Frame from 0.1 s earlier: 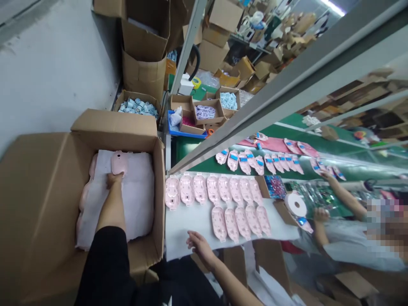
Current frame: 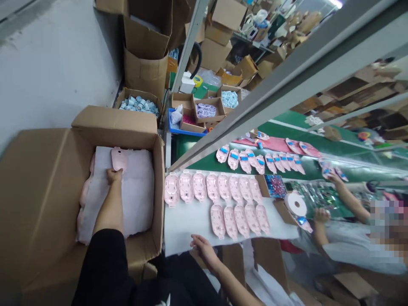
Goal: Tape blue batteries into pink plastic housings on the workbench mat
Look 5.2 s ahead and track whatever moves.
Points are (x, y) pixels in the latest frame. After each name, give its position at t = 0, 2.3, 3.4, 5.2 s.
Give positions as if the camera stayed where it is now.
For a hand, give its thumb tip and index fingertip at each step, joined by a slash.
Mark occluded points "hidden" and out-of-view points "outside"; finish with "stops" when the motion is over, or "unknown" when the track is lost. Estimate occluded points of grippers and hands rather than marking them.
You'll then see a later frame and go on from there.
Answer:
pink plastic housing: (119, 160) (208, 220) stops
pink plastic housing: hidden (109, 224) (193, 238) (198, 226)
pink plastic housing: hidden hidden (126, 232) (182, 234)
left hand: (123, 167)/(119, 167) (131, 221)/(127, 217) (140, 235)/(140, 227) (176, 250)/(180, 240)
right hand: (193, 237)/(192, 237) (199, 259)/(199, 260) (190, 249)/(190, 249) unknown

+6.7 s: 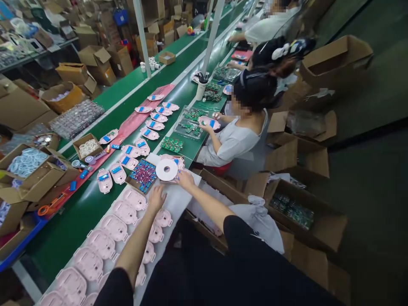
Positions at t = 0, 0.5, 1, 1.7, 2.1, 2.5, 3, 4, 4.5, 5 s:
white tape roll: (166, 169) (150, 176) (79, 286) outside (97, 303) outside outside outside (99, 289) outside
blue battery: hidden hidden hidden hidden (104, 281) outside (112, 286) (153, 223) stops
left hand: (165, 195)/(165, 186) (159, 187)/(153, 177) (110, 262)/(86, 270) outside outside outside outside outside outside/(98, 290) outside
right hand: (176, 180)/(177, 178) (171, 191)/(171, 193) (160, 239)/(159, 237) (130, 191)/(130, 193) (94, 264)/(108, 252) outside/(99, 301) (108, 300)/(121, 266) (159, 218)/(153, 222) (134, 274)/(128, 260) (145, 195)/(144, 194)

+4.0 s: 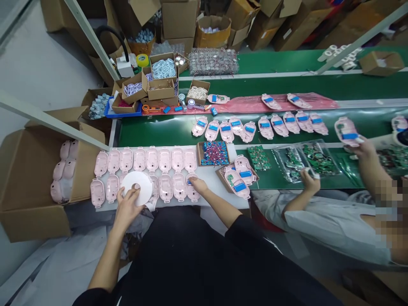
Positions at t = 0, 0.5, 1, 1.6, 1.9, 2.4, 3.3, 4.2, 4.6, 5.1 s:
white tape roll: (136, 188) (151, 177) (140, 180) (143, 180) (154, 181) (159, 196) (155, 196) (117, 208) (121, 207) (134, 199)
blue battery: hidden hidden hidden (210, 156) (212, 184) (191, 218) (182, 191) (176, 182) stops
blue battery: hidden hidden hidden hidden hidden (203, 224) (182, 205) hidden hidden (192, 191)
left hand: (141, 203)/(140, 190) (147, 191)/(154, 179) (148, 194)/(141, 180) (151, 194)/(145, 181) (157, 197)/(158, 186) (154, 209)/(161, 199) (152, 211)/(159, 197) (126, 219)/(122, 209) (129, 219)/(125, 209) (142, 212)/(138, 200)
right hand: (195, 184)/(188, 180) (170, 195)/(169, 183) (206, 161)/(205, 159) (216, 158)/(214, 160) (218, 166)/(215, 172) (191, 219)/(194, 212) (177, 195)/(179, 186) (181, 185)/(180, 182) (179, 185)/(176, 181) (187, 186)/(187, 182)

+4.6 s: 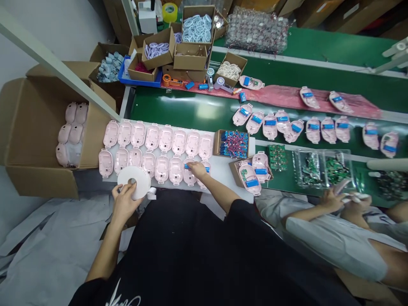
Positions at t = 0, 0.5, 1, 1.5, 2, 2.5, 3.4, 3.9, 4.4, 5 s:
white tape roll: (133, 182) (147, 177) (166, 177) (163, 178) (162, 167) (164, 163) (150, 175) (151, 165) (152, 153) (151, 164)
blue battery: hidden (207, 177) (207, 184) (200, 181) (191, 174) (201, 176) (205, 139) stops
left hand: (141, 195)/(137, 185) (154, 190)/(150, 179) (165, 192)/(170, 181) (164, 192)/(168, 181) (167, 184)/(167, 170) (165, 179)/(170, 168) (161, 184)/(157, 176) (160, 178)/(155, 168) (161, 169)/(152, 154) (162, 179)/(153, 166)
right hand: (190, 169)/(187, 164) (201, 172)/(201, 168) (209, 179)/(200, 172) (195, 186)/(193, 171) (185, 192)/(177, 176) (197, 185)/(193, 155) (207, 142)/(204, 138) (200, 144)/(199, 139) unknown

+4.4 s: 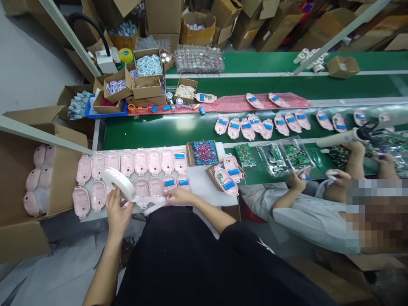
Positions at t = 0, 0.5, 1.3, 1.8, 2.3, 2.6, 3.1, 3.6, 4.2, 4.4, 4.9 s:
white tape roll: (119, 184) (120, 196) (142, 196) (144, 199) (141, 197) (136, 194) (151, 195) (122, 209) (104, 219) (97, 222) (116, 183)
blue battery: hidden hidden (184, 185) (179, 193) (170, 192) (162, 186) (195, 149) (165, 157) (167, 157) stops
left hand: (131, 198)/(120, 185) (133, 208)/(122, 198) (145, 208)/(147, 200) (147, 211)/(148, 205) (142, 210)/(146, 199) (140, 208)/(143, 194) (154, 209)/(154, 195) (136, 216)/(127, 208) (118, 225)/(110, 218) (111, 228)/(103, 221) (122, 201)/(114, 191)

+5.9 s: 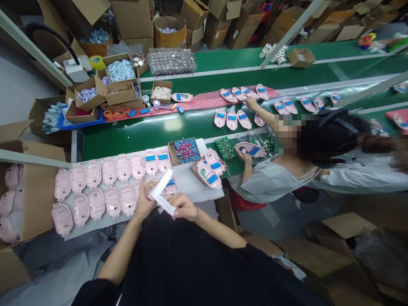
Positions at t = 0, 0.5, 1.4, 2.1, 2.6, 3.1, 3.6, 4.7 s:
white tape roll: (161, 185) (111, 210) (133, 202) (123, 207) (84, 239) (35, 282) (68, 223) (87, 197)
blue battery: hidden hidden (168, 188) (150, 192) (140, 185) (140, 187) stops
left hand: (161, 198)/(145, 175) (106, 221)/(99, 214) (128, 219)/(138, 205) (125, 221)/(128, 205) (98, 250)/(92, 240) (54, 288)/(38, 287) (68, 240)/(66, 228) (101, 210)/(86, 198)
right hand: (173, 217)/(173, 221) (187, 159)/(183, 157) (165, 178)/(167, 178) (147, 197)/(152, 186) (139, 189)/(138, 182) (143, 195)/(137, 192) (96, 238)/(94, 232) (181, 153)/(181, 154)

